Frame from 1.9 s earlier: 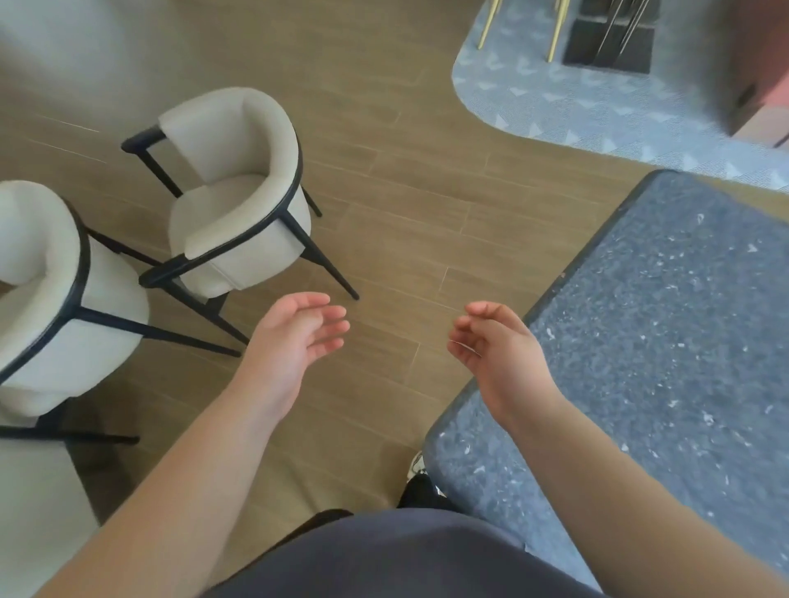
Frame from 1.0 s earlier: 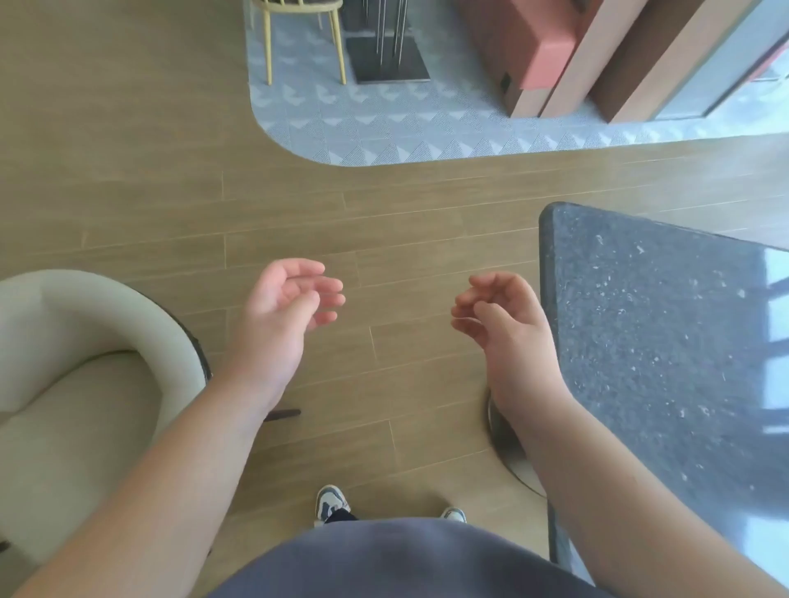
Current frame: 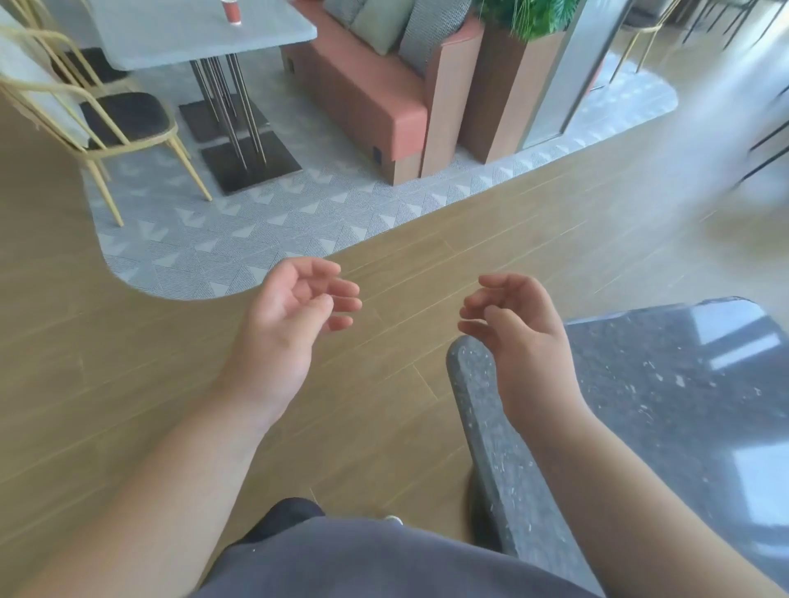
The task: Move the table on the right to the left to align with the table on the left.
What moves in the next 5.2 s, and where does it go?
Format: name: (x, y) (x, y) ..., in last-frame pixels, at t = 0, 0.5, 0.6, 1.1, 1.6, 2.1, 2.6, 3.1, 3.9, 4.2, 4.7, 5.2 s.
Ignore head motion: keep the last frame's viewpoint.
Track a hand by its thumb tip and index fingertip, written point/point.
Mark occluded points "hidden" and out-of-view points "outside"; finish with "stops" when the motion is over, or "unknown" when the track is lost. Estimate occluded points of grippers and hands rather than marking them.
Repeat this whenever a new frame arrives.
left hand: (324, 300)/(336, 275) (292, 121)/(307, 109) (295, 100)/(309, 90) (418, 70)/(430, 65) (539, 61)/(553, 53) (681, 79)/(698, 74) outside outside outside (769, 315)/(757, 315) (745, 319)/(727, 322) (773, 327)/(752, 331)
right hand: (492, 321)/(479, 285) (416, 159)/(411, 131) (407, 140)/(405, 115) (493, 121)/(497, 103) (596, 96)/(601, 87) (709, 106)/(718, 100) (779, 167)/outside outside (758, 286)/(758, 296) (747, 307)/(731, 311) (730, 317)/(721, 323) (753, 325)/(757, 324)

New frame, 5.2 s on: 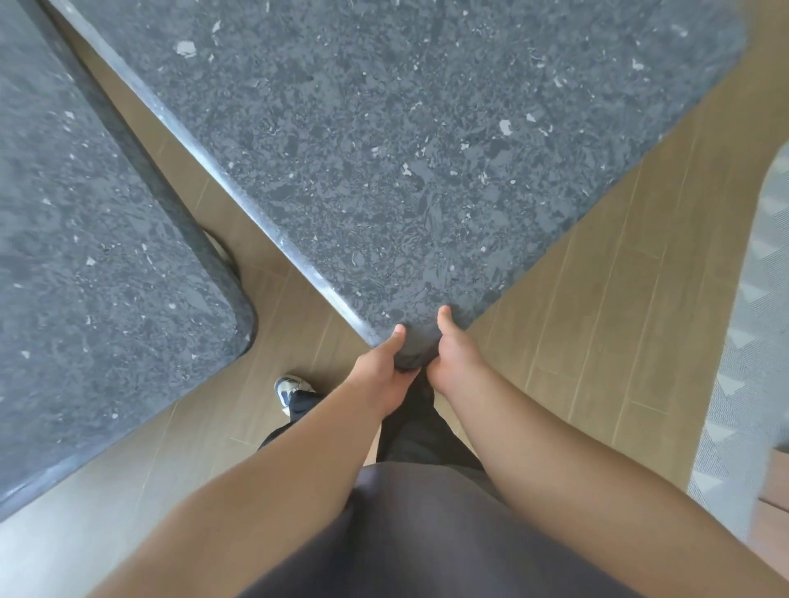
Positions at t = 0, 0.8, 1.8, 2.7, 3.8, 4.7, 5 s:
left hand: (405, 328)/(410, 329) (337, 340)/(348, 344) (319, 347)/(330, 347) (331, 413)/(325, 386) outside outside outside
right hand: (438, 304)/(426, 320) (372, 318)/(364, 338) (350, 329)/(346, 341) (494, 340)/(475, 321) outside outside outside

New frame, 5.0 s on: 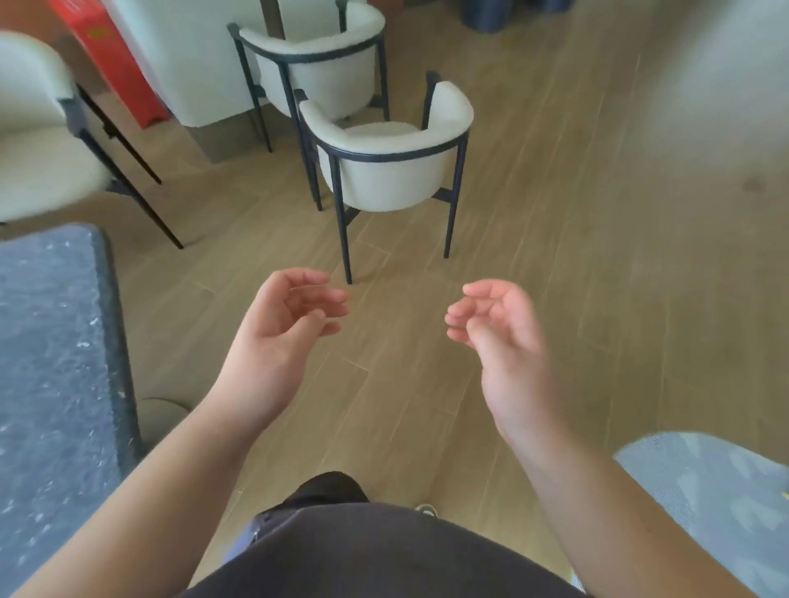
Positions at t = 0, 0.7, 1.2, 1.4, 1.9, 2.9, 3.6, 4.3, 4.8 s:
left hand: (313, 315)/(326, 283) (59, 67)/(50, 31) (9, 29)/outside outside outside outside outside outside outside
right hand: (475, 323)/(463, 295) (202, 38)/(186, 23) outside outside outside outside outside outside outside

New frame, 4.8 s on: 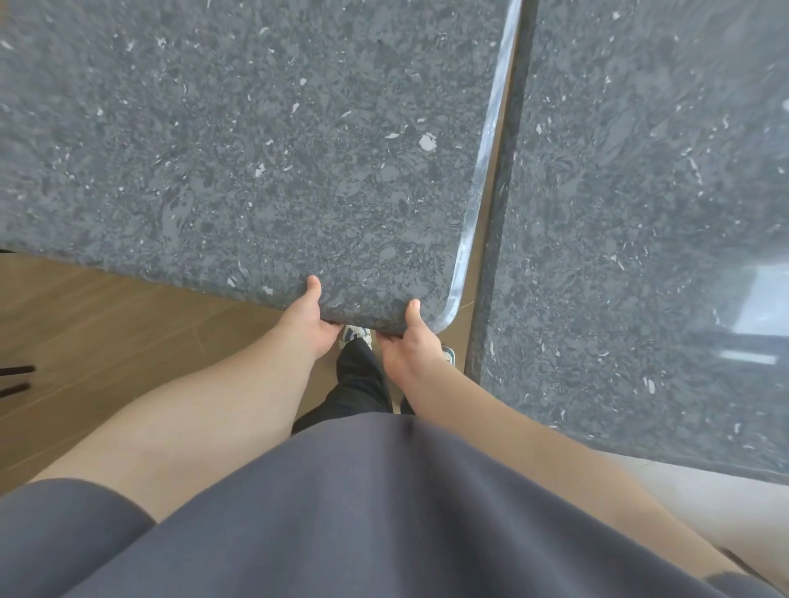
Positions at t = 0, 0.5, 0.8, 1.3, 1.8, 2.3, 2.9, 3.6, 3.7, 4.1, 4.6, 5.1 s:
left hand: (318, 275)/(331, 286) (328, 274)/(339, 283) (332, 272)/(342, 282) (335, 271)/(345, 281) (335, 287)/(347, 292) (299, 301)/(299, 307) (157, 300)/(175, 301) (171, 243)/(194, 253) (171, 243)/(192, 253) (170, 243)/(194, 254) (175, 244)/(195, 255) (172, 258)/(192, 267)
right hand: (403, 298)/(398, 312) (413, 296)/(406, 312) (416, 295)/(408, 310) (421, 292)/(413, 305) (424, 302)/(417, 308) (422, 308)/(429, 316) (269, 329)/(286, 330) (316, 292)/(310, 293) (313, 278)/(305, 278) (310, 268)/(309, 272) (314, 273)/(311, 276) (316, 286)/(313, 288)

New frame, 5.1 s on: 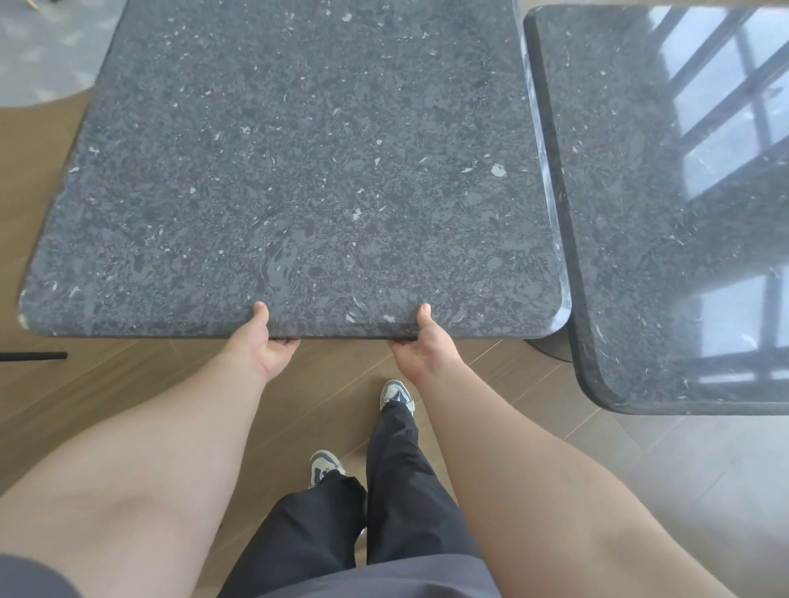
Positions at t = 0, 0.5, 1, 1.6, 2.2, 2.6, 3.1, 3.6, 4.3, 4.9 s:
left hand: (265, 298)/(279, 308) (263, 322)/(278, 332) (261, 346)/(276, 355) (257, 365)/(270, 372) (260, 371)/(272, 376) (271, 375)/(278, 380) (438, 399)/(429, 407) (430, 396)/(415, 415) (238, 393)/(252, 408) (236, 365)/(254, 372)
right hand: (413, 303)/(403, 311) (414, 327)/(402, 334) (415, 352)/(403, 359) (416, 372)/(404, 375) (417, 376)/(402, 380) (451, 395)/(441, 393) (541, 420)/(535, 423) (559, 412)/(549, 417) (408, 398)/(406, 407) (419, 367)/(404, 368)

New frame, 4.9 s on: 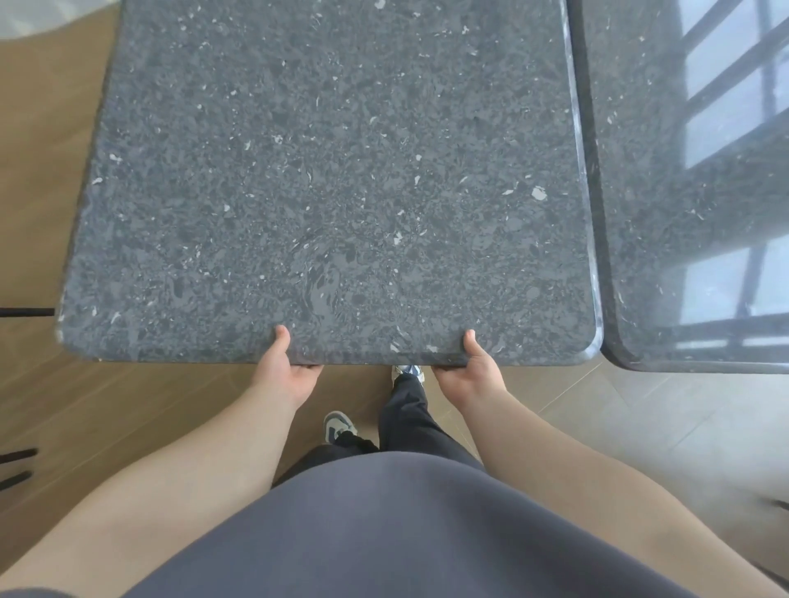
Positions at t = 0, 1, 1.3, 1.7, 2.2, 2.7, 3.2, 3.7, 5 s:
left hand: (289, 322)/(302, 328) (288, 327)/(303, 334) (289, 328)/(303, 337) (288, 332)/(303, 338) (307, 331)/(312, 336) (293, 327)/(309, 319) (432, 326)/(458, 315) (632, 275)/(652, 262) (215, 231)/(226, 192)
right hand: (459, 326)/(442, 328) (462, 335)/(444, 340) (462, 338)/(447, 344) (462, 340)/(445, 344) (455, 341)/(443, 345) (445, 355)/(448, 353) (561, 397)/(563, 376) outside (506, 194)/(488, 149)

